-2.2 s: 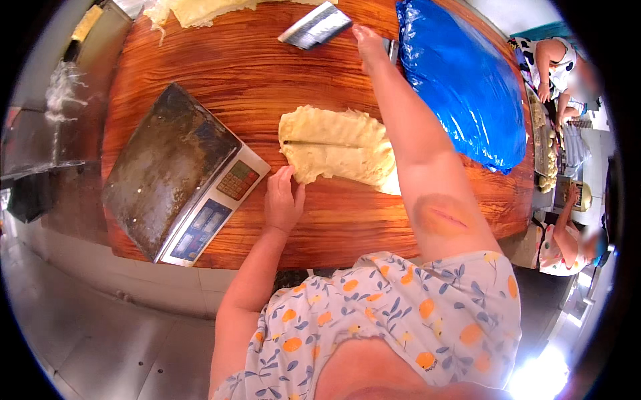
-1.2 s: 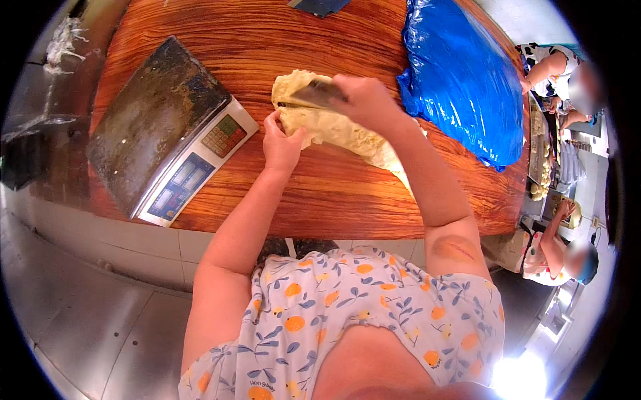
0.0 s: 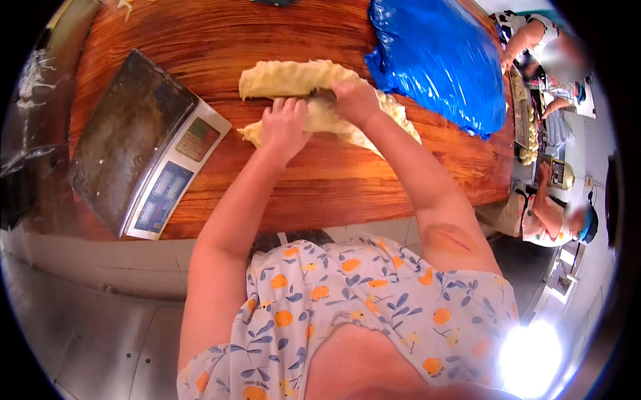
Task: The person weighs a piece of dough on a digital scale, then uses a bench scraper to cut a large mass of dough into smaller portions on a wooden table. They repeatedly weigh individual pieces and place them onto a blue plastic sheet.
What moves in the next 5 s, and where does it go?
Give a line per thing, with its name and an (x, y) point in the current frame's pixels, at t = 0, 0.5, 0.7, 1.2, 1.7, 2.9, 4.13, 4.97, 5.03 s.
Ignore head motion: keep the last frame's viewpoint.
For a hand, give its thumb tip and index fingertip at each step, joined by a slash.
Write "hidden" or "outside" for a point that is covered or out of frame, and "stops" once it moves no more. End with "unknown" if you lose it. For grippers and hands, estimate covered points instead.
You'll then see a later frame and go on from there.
metal bench scraper: (322, 96) (370, 103) (360, 118) (382, 114) (386, 125) (445, 176) stops
long dough strip: (319, 120) (332, 131) (339, 136) (343, 141) (350, 139) (365, 139) (354, 130) (365, 164) (360, 160)
left hand: (306, 131)/(303, 103) (310, 154)/(313, 115) (336, 151)/(341, 113) (323, 158)/(338, 128) (352, 156)/(367, 125) (351, 153)/(366, 122) (322, 132)/(336, 115) (272, 168)/(290, 139) (266, 162)/(285, 134)
right hand: (337, 97)/(334, 93) (384, 108)/(380, 103) (373, 122)/(370, 119) (393, 119)/(391, 114) (399, 134)/(395, 126) (390, 168)/(406, 146) (346, 144)/(349, 120) (365, 166)/(369, 142) (362, 161)/(366, 136)

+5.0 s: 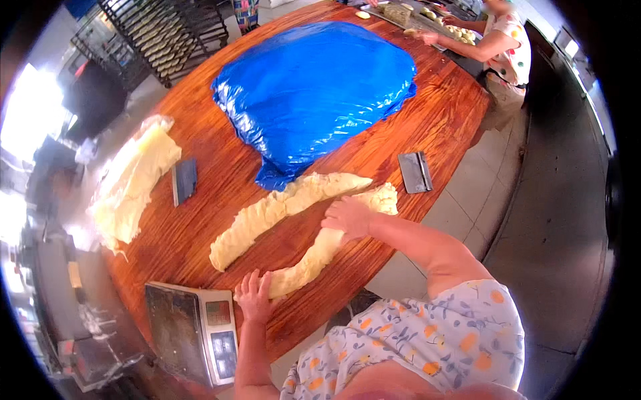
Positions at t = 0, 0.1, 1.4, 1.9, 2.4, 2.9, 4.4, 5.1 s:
metal bench scraper: (415, 172) (415, 172) (415, 172) (415, 172) (415, 172) (415, 172) (265, 310) (281, 309)
long dough strip: (322, 250) (320, 249) (331, 228) (319, 233) (325, 225) (324, 231) (300, 270) (303, 264)
left hand: (278, 296)/(269, 274) (273, 295)/(265, 272) (341, 198)/(327, 184) (355, 225)/(344, 195) (368, 205)/(361, 176) (358, 225)/(348, 192) (282, 322)/(250, 311) (241, 335)/(217, 334)
right hand: (340, 240)/(324, 225) (336, 238)/(321, 221) (358, 212)/(348, 182) (380, 194)/(366, 177) (385, 187)/(367, 173) (405, 176)/(413, 152) (275, 310)/(275, 298) (293, 309)/(291, 300)

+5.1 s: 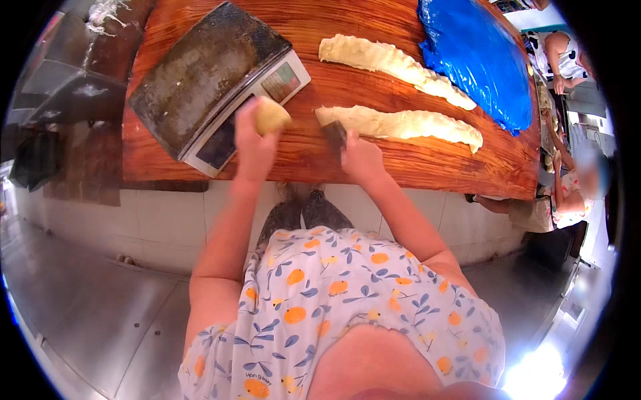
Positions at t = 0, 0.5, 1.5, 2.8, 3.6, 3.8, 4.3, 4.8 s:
metal bench scraper: (335, 138) (366, 136) (356, 133) (363, 137) (314, 91) (256, 69) (212, 75) (331, 127)
long dough strip: (401, 124) (405, 124) (417, 125) stops
small dough piece: (269, 116) (224, 71) (224, 71) (224, 71) (224, 71) (221, 70) (225, 69) (228, 68)
left hand: (281, 125)/(263, 101) (332, 138)/(334, 110) (316, 117)/(304, 99) (320, 134)/(324, 120) (236, 90)/(224, 88) (227, 82)/(213, 82) (228, 88)/(225, 90) (296, 139)/(294, 131)
right hand: (344, 148)/(351, 139) (369, 139)/(379, 130) (359, 134)/(366, 122) (366, 135)/(372, 123) (324, 91)/(327, 70) (268, 69)/(271, 53) (237, 73)/(233, 66) (339, 125)/(342, 111)

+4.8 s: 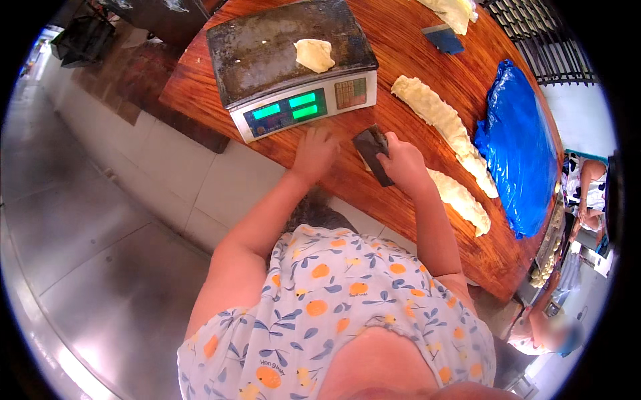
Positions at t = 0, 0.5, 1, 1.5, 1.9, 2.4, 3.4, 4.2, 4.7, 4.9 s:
metal bench scraper: (374, 153) (386, 162) (411, 192) (413, 232) (431, 229) (394, 149) (380, 155) (351, 140) (331, 143) (339, 151)
small dough piece: (314, 55) (314, 55) (333, 50) (568, 211) hidden hidden hidden hidden hidden hidden
left hand: (336, 148)/(338, 140) (347, 120)/(345, 97) (345, 33)/(348, 35) (556, 184)/(543, 178) (427, 137)/(427, 125) (365, 167)/(373, 140) (337, 141)/(331, 117) (332, 152)/(329, 142) (321, 145)/(320, 139) (308, 74)/(306, 67)
right hand: (380, 155)/(389, 144) (391, 167)/(399, 154) (410, 198)/(419, 190) (415, 236)/(425, 231) (431, 230)/(441, 227) (398, 163)/(407, 158) (385, 167)/(393, 159) (358, 146)/(367, 132) (348, 155)/(350, 147) (352, 159)/(356, 151)

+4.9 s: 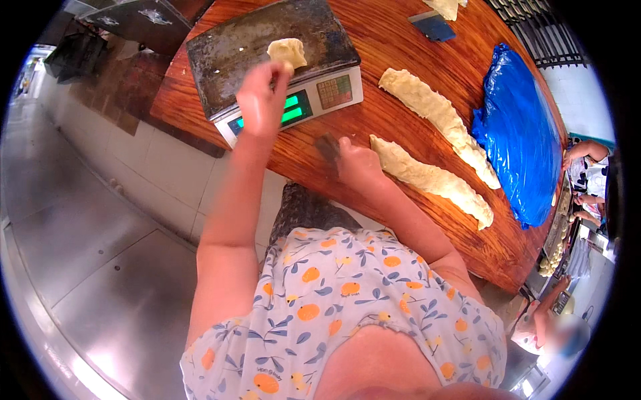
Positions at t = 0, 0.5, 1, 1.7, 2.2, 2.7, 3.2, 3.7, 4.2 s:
metal bench scraper: (329, 152) (360, 159) (365, 159) (341, 104) (300, 58) (364, 134) (386, 147) (414, 196) (419, 222)
small dough piece: (286, 52) (286, 52) (286, 52) (286, 54) (275, 52) (285, 59) (280, 39) (395, 118) hidden
left hand: (287, 77)/(284, 71) (326, 149)/(329, 134) (329, 142)/(332, 132) (282, 74)/(270, 62) (281, 64)/(277, 62) (310, 151)/(309, 148) (302, 43)/(293, 37) (406, 89)/(416, 105) (505, 150)/(502, 148)
right hand: (343, 159)/(345, 150) (366, 163)/(376, 154) (369, 162)/(379, 151) (347, 107)/(360, 91) (307, 58)/(320, 46) (367, 132)/(376, 120) (391, 150)/(402, 142) (419, 199)/(425, 193) (424, 225)/(434, 220)

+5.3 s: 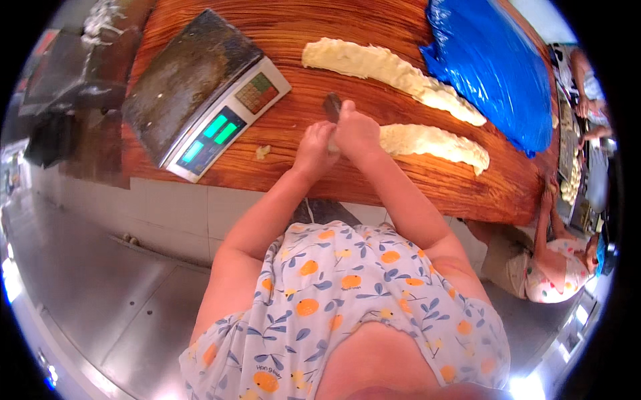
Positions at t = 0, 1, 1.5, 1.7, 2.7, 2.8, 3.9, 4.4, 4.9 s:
metal bench scraper: (333, 107) (310, 136) (290, 121) (287, 126) (305, 131) (292, 120) (322, 112) (338, 122) (371, 182)
small dough piece: hidden (200, 65) (200, 65) (201, 63) (198, 68) (200, 67) (204, 67) (199, 45) (423, 73)
tiny dough scrap: (262, 152) (222, 105) (199, 79) hidden hidden hidden hidden hidden hidden
left hand: (334, 149)/(331, 123) (275, 145)/(273, 139) (207, 85)/(202, 83) (200, 67)/(195, 62) (191, 78)/(180, 72) (194, 76)/(182, 70) (257, 144)/(257, 131) (205, 49)/(201, 43) (410, 40)/(428, 52)
right hand: (341, 124)/(349, 117) (318, 138)/(323, 124) (296, 123)/(301, 105) (292, 127)/(299, 109) (309, 131)/(316, 115) (295, 118)/(303, 99) (321, 107)/(326, 94) (341, 122)/(355, 108) (374, 182)/(387, 172)

